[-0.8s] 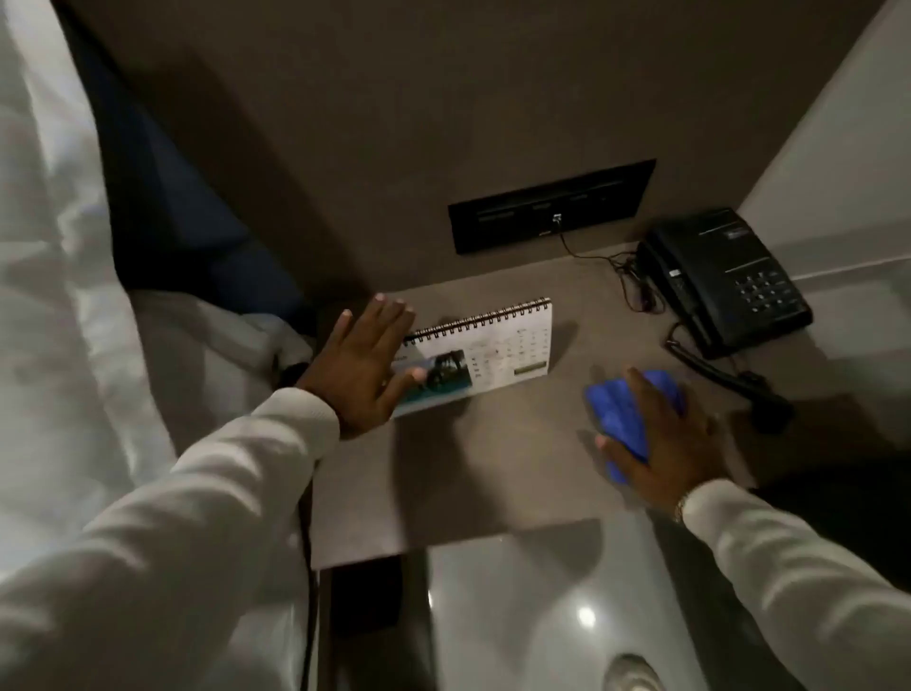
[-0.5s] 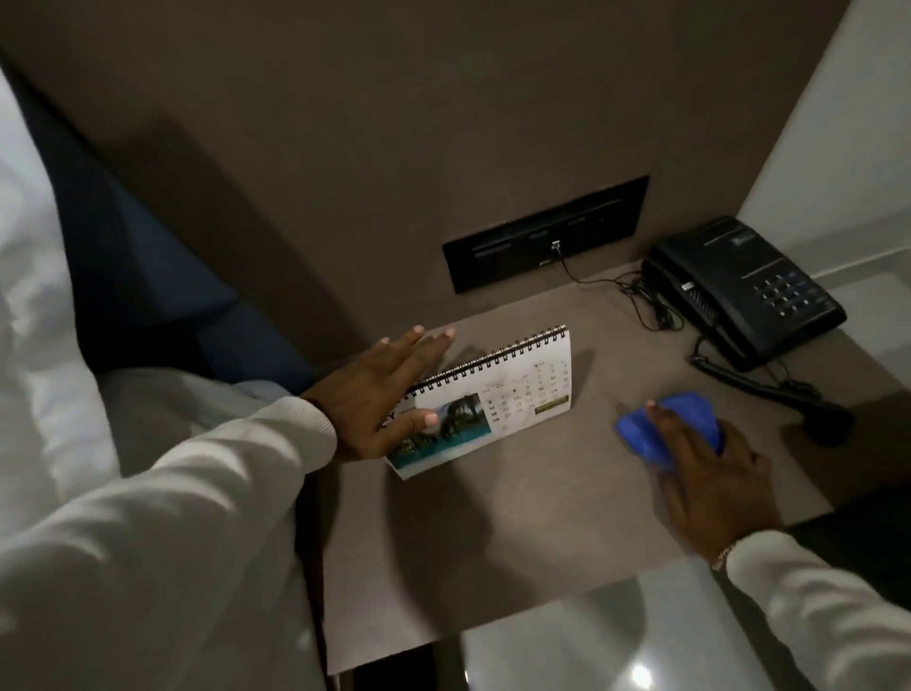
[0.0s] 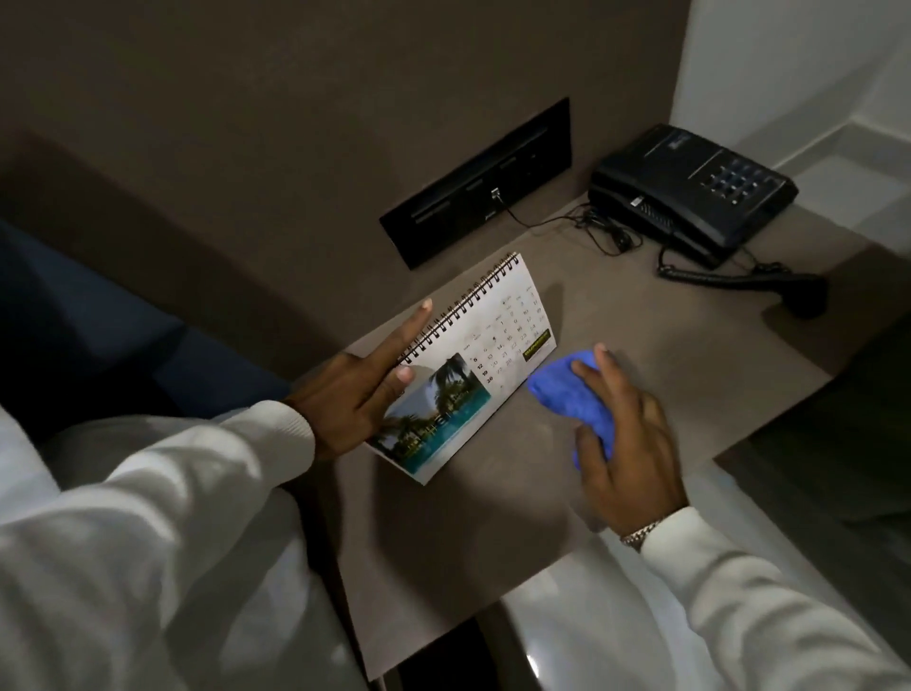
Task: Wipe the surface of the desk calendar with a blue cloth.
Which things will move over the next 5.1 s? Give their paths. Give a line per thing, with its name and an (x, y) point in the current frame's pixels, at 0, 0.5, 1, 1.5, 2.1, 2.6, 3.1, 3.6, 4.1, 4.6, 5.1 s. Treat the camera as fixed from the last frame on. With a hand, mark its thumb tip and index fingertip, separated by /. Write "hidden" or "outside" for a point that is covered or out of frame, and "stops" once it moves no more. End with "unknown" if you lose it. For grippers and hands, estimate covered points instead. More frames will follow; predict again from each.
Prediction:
blue cloth: (576, 396) (518, 393) (501, 347) (483, 362) (504, 341) (503, 330) (482, 345) (470, 366) (430, 396) (501, 359) (412, 465)
left hand: (417, 369)/(431, 299) (416, 405)/(446, 296) (414, 412)/(446, 296) (419, 409)/(449, 298) (416, 410)/(450, 299) (417, 406)/(450, 300) (417, 419)/(450, 303) (416, 417)/(451, 302) (417, 415)/(447, 299) (418, 409)/(445, 297) (419, 401)/(448, 298)
right hand: (580, 424)/(594, 352) (513, 420)/(538, 355) (489, 345)/(548, 302) (465, 361)/(519, 320) (489, 340)/(533, 298) (487, 326)/(526, 282) (469, 346)/(520, 312) (453, 364)/(503, 328) (413, 406)/(457, 373) (495, 366)/(534, 335) (413, 470)/(433, 419)

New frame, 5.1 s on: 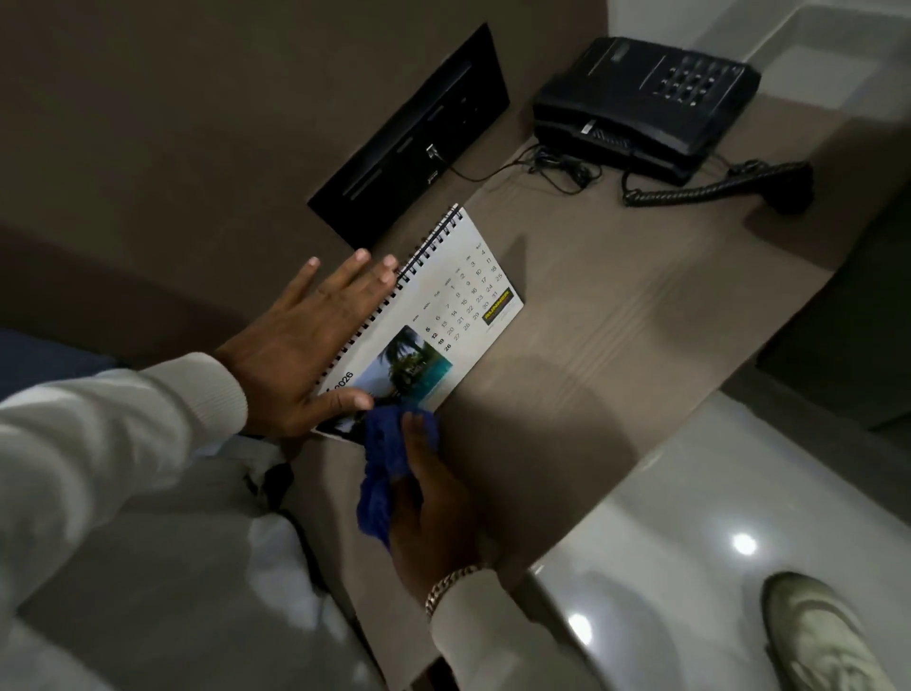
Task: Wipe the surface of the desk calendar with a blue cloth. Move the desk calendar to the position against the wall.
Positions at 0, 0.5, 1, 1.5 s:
blue cloth: (390, 463) (603, 262) (617, 298) (617, 298)
spiral-bound desk calendar: (420, 333) (420, 333) (391, 345) (332, 288)
left hand: (380, 392)/(391, 272) (364, 367)/(320, 277) (225, 409)/(297, 376) (161, 310)/(250, 287)
right hand: (395, 468)/(406, 409) (609, 307)/(604, 250) (410, 214)/(417, 229) (299, 97)/(365, 150)

